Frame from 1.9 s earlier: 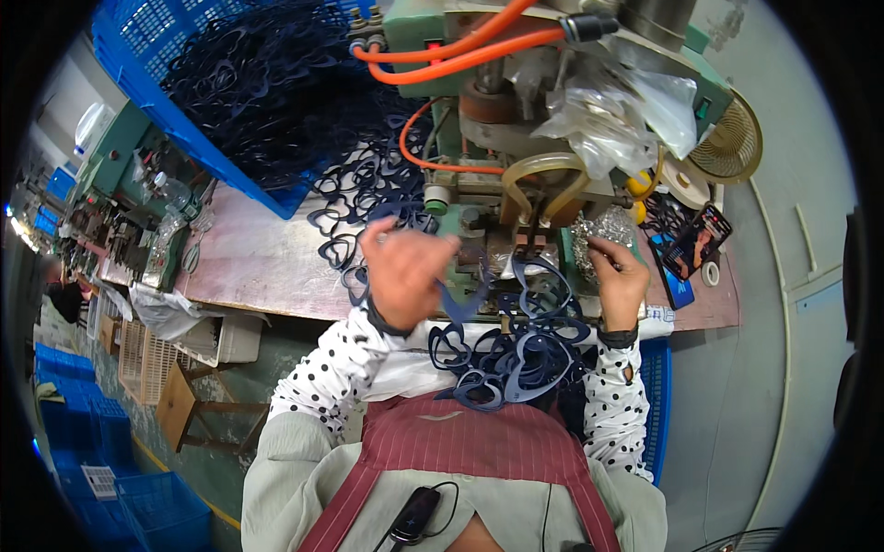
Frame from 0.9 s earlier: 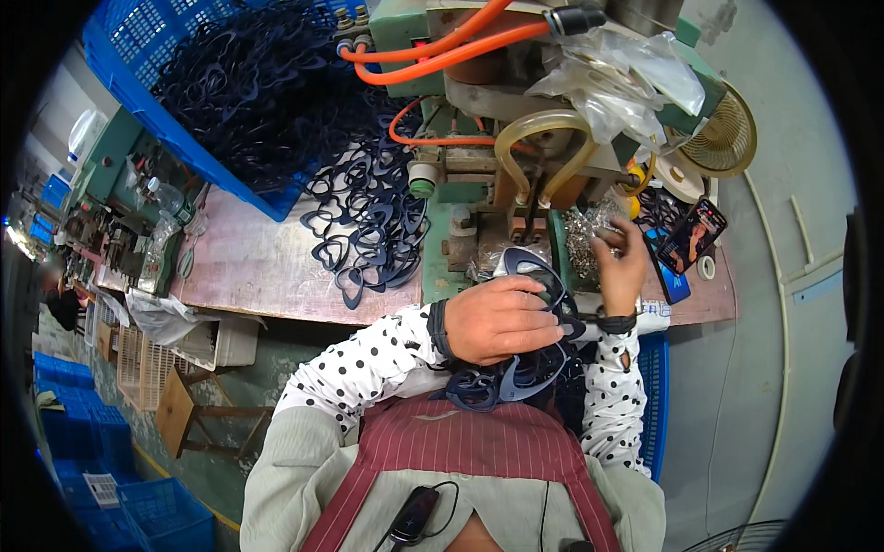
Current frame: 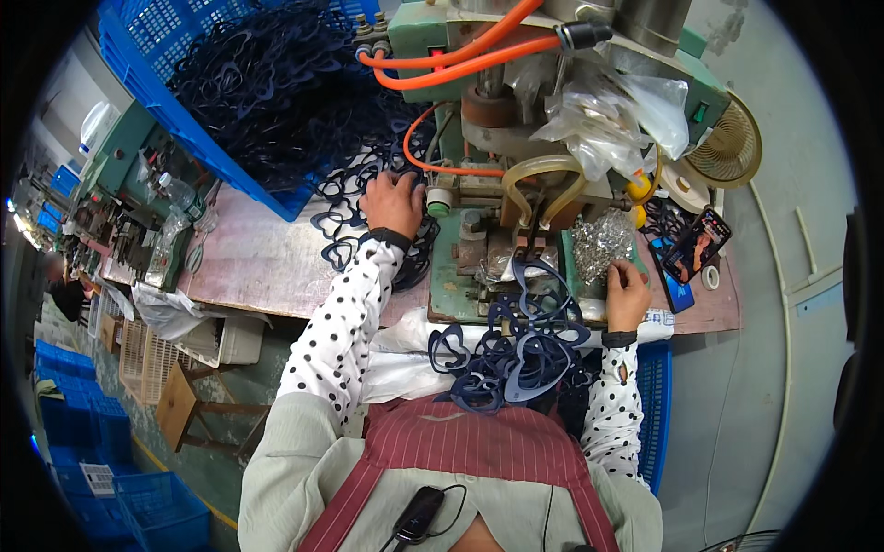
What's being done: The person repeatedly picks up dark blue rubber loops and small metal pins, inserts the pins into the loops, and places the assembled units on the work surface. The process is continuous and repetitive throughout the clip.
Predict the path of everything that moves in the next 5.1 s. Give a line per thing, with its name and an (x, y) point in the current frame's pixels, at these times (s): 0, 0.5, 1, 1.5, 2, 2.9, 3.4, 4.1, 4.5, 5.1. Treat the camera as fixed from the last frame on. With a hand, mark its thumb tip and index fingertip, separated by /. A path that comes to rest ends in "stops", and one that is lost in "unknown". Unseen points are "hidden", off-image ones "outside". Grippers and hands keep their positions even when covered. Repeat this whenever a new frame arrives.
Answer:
navy heart-shaped glasses frame: hidden (397, 188) (499, 337) (537, 347) (540, 328) (539, 326) (539, 326) hidden hidden hidden
navy heart-shaped glasses frame: hidden hidden hidden hidden hidden (358, 227) (362, 284) (500, 360) (534, 331) (536, 331)
navy heart-shaped glasses frame: hidden hidden hidden hidden hidden hidden (404, 268) (521, 319) (557, 304) (554, 305)
left hand: (420, 193)/(412, 180) (400, 200)/(386, 192) (534, 339)/(552, 318) (536, 356)/(563, 350) (531, 341)/(568, 332) (374, 233)/(383, 226) (358, 286)/(345, 292) (489, 375)/(506, 378) (522, 345)/(545, 335) (535, 347)/(548, 327)
right hand: (612, 268)/(615, 265) (606, 264)/(608, 256) (540, 268)/(554, 240) (540, 254)/(566, 218) (603, 284)/(616, 275) (617, 264)/(620, 259) (582, 261)/(580, 244) (539, 251)/(564, 218) (614, 252)/(628, 234) (625, 258)/(635, 246)

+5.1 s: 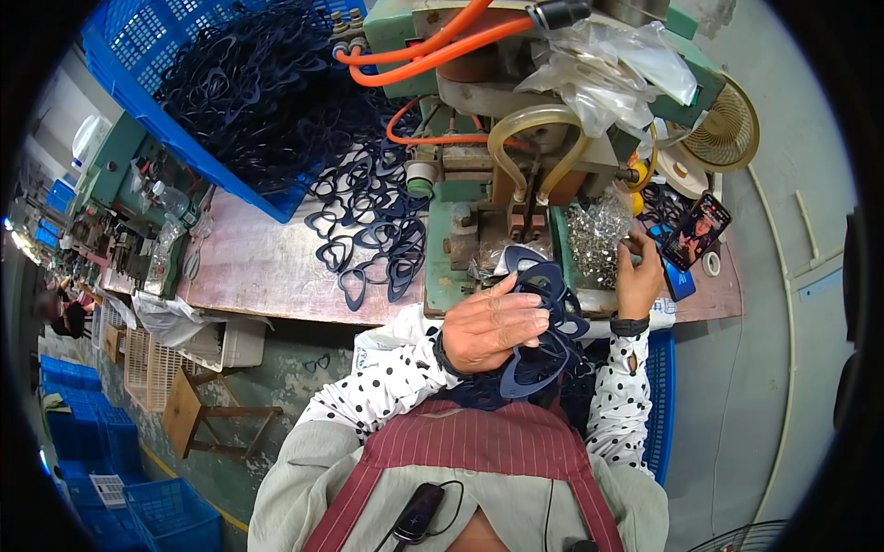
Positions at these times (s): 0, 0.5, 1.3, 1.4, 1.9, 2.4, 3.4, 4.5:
navy heart-shaped glasses frame: (533, 324) (534, 323) (529, 325) (528, 325) (531, 326) (530, 325) (500, 284) hidden
navy heart-shaped glasses frame: (551, 298) (553, 296) (550, 309) (550, 309) (550, 309) (523, 306) (442, 322) (543, 317)
left hand: (533, 341)/(545, 320) (530, 334)/(544, 320) (530, 337)/(553, 329) (529, 342)/(549, 336) (505, 338)/(502, 348) (493, 333)/(502, 342) (486, 358)/(483, 316) (532, 348)/(536, 347)
right hand: (623, 247)/(633, 234) (601, 264)/(612, 251) (605, 253)/(607, 248) (606, 252)/(608, 247) (587, 247)/(588, 235) (521, 246)/(540, 217) (530, 243)/(560, 209) (571, 269)/(569, 270)

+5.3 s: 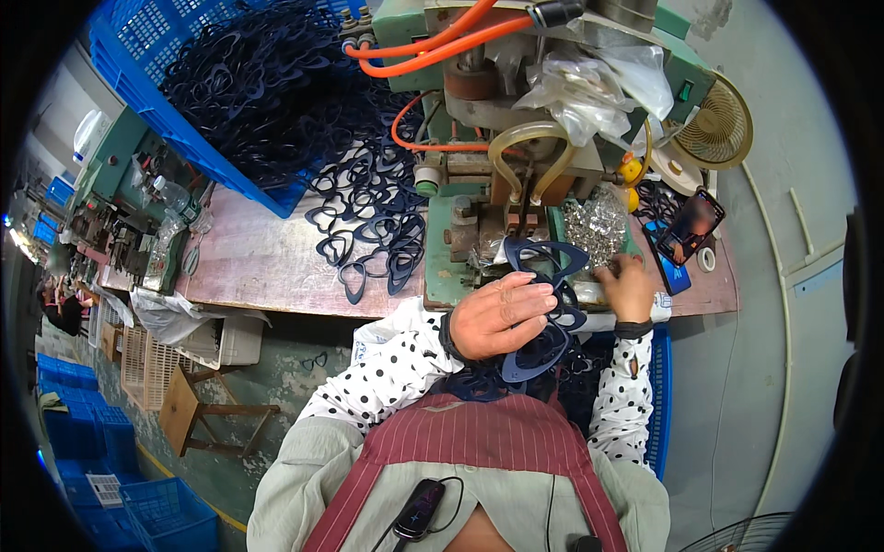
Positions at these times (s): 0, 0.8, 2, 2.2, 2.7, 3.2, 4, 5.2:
navy heart-shaped glasses frame: hidden (391, 245) (418, 182) (426, 187) (435, 182) (437, 184) (436, 183) (424, 165)
left hand: (529, 326)/(540, 318) (380, 263)/(399, 253) (431, 192)/(440, 182) (430, 193)/(443, 186) (436, 194)/(447, 185) (438, 193)/(449, 184) (436, 195)/(447, 185) (430, 186)/(440, 174)
right hand: (606, 264)/(615, 258) (611, 245)/(613, 242) (520, 239)/(537, 213) (518, 238)/(540, 209) (521, 238)/(540, 212) (523, 240)/(532, 221) (540, 245)/(544, 234) (518, 237)/(548, 214)

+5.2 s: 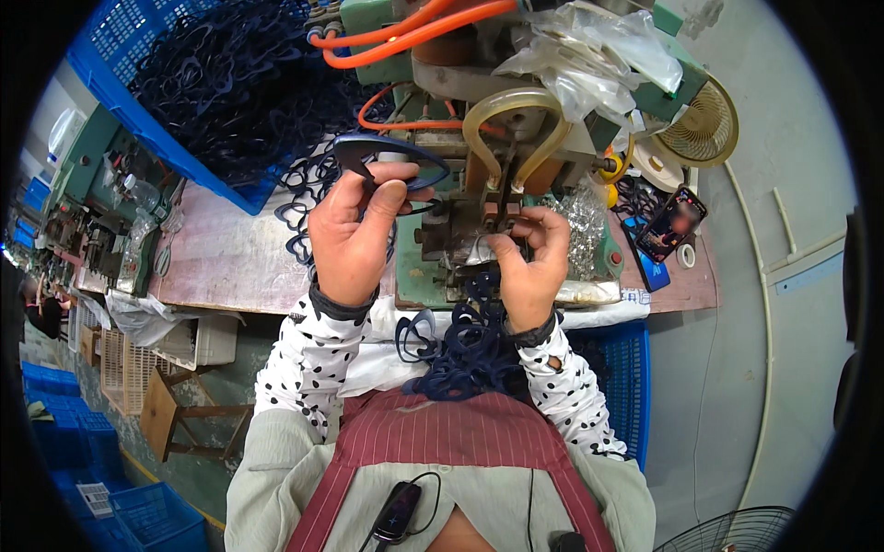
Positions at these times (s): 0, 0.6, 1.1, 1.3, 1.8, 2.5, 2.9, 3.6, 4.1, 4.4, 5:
navy heart-shaped glasses frame: (391, 163) (509, 311) (509, 314) (507, 312) (507, 312) (507, 312) (507, 312) hidden hidden hidden hidden
navy heart-shaped glasses frame: hidden hidden hidden hidden hidden (318, 250) (326, 210) (462, 306) (505, 315) stops
pile of navy glasses frames: (463, 351) (463, 351) (463, 351) (463, 351) (489, 377) (500, 356) stops
left hand: (397, 185)/(407, 171) (503, 322)/(525, 309) (501, 321)/(526, 305) (480, 332)/(500, 311) (471, 368)/(464, 334) (332, 256)/(310, 250) (332, 229)/(306, 204) (463, 302)/(475, 278) (500, 328)/(522, 308) (501, 337)/(523, 313) (387, 212)/(363, 198)
right hand: (492, 235)/(523, 212) (575, 226)/(590, 206) (566, 250)/(580, 240) (571, 246)/(580, 243) (585, 232)/(589, 231) (584, 243)/(586, 236) (538, 239)/(539, 222) (495, 237)/(528, 203) (593, 263)/(600, 251) (578, 252)/(585, 248) (583, 249)/(587, 245)

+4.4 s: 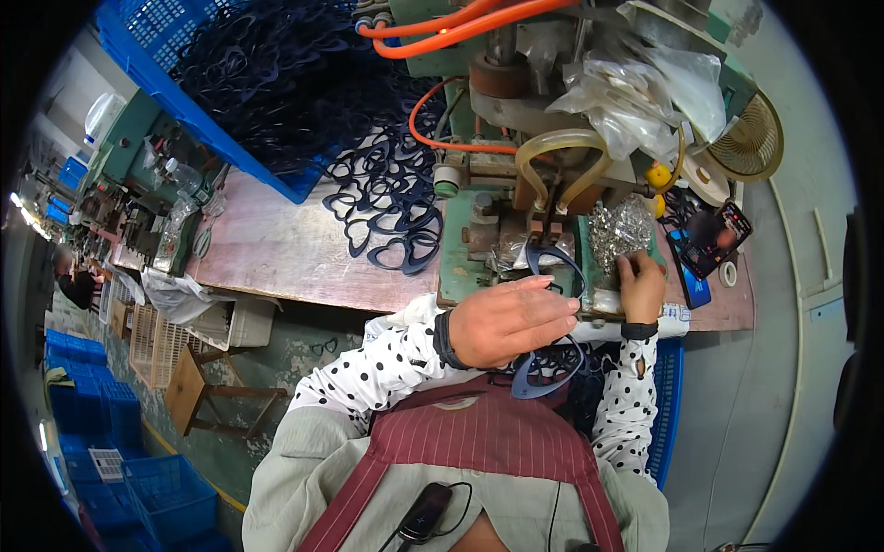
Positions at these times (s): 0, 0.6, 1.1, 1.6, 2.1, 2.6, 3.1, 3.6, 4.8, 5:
navy heart-shaped glasses frame: hidden hidden (357, 229) (460, 273) (544, 322) (542, 321) (552, 317) (552, 317) hidden hidden
navy heart-shaped glasses frame: hidden hidden hidden hidden hidden hidden hidden (396, 194) (463, 209) (543, 333)
left hand: (543, 345)/(568, 322) (433, 209)/(410, 194) (381, 226)/(370, 215) (466, 272)/(482, 248) (542, 338)/(566, 322) (542, 335)/(569, 317) (390, 238)/(400, 223) (401, 209)/(405, 205) (468, 226)/(479, 205) (536, 340)/(562, 326)
right hand: (623, 262)/(630, 258) (628, 260)/(632, 256) (600, 251)/(599, 236) (547, 247)/(573, 215) (612, 237)/(632, 214) (614, 267)/(622, 263) (632, 255)/(635, 252) (636, 255)/(639, 247) (543, 241)/(577, 207) (569, 235)/(597, 201)

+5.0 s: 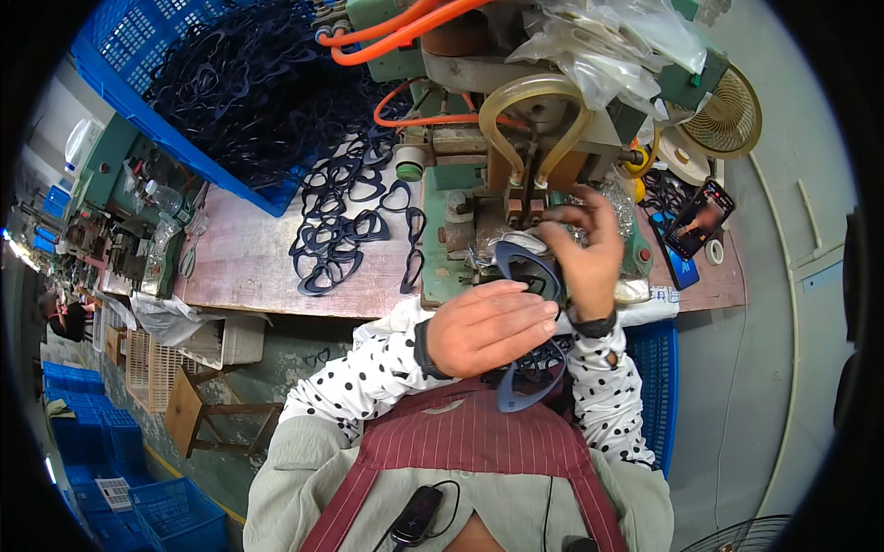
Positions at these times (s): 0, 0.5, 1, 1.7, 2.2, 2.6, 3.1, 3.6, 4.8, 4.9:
navy heart-shaped glasses frame: (413, 250) (413, 250) (413, 250) (400, 225) (400, 215) (498, 304) (531, 309) (532, 321) stops
left hand: (521, 334)/(547, 317) (524, 327)/(552, 308) (468, 320)/(461, 290) (405, 211)/(401, 202) (397, 210)/(397, 203) (496, 316)/(517, 300) (530, 330)/(552, 311) (454, 286)/(464, 270) (536, 335)/(553, 304) (536, 337)/(553, 305)
right hand: (548, 226)/(574, 190) (593, 236)/(598, 216) (608, 241)/(613, 237) (588, 236)/(588, 224) (532, 246)/(551, 214) (525, 235)/(557, 197) (618, 255)/(629, 241) (615, 246)/(617, 238) (535, 245)/(556, 215) (535, 245)/(556, 214)

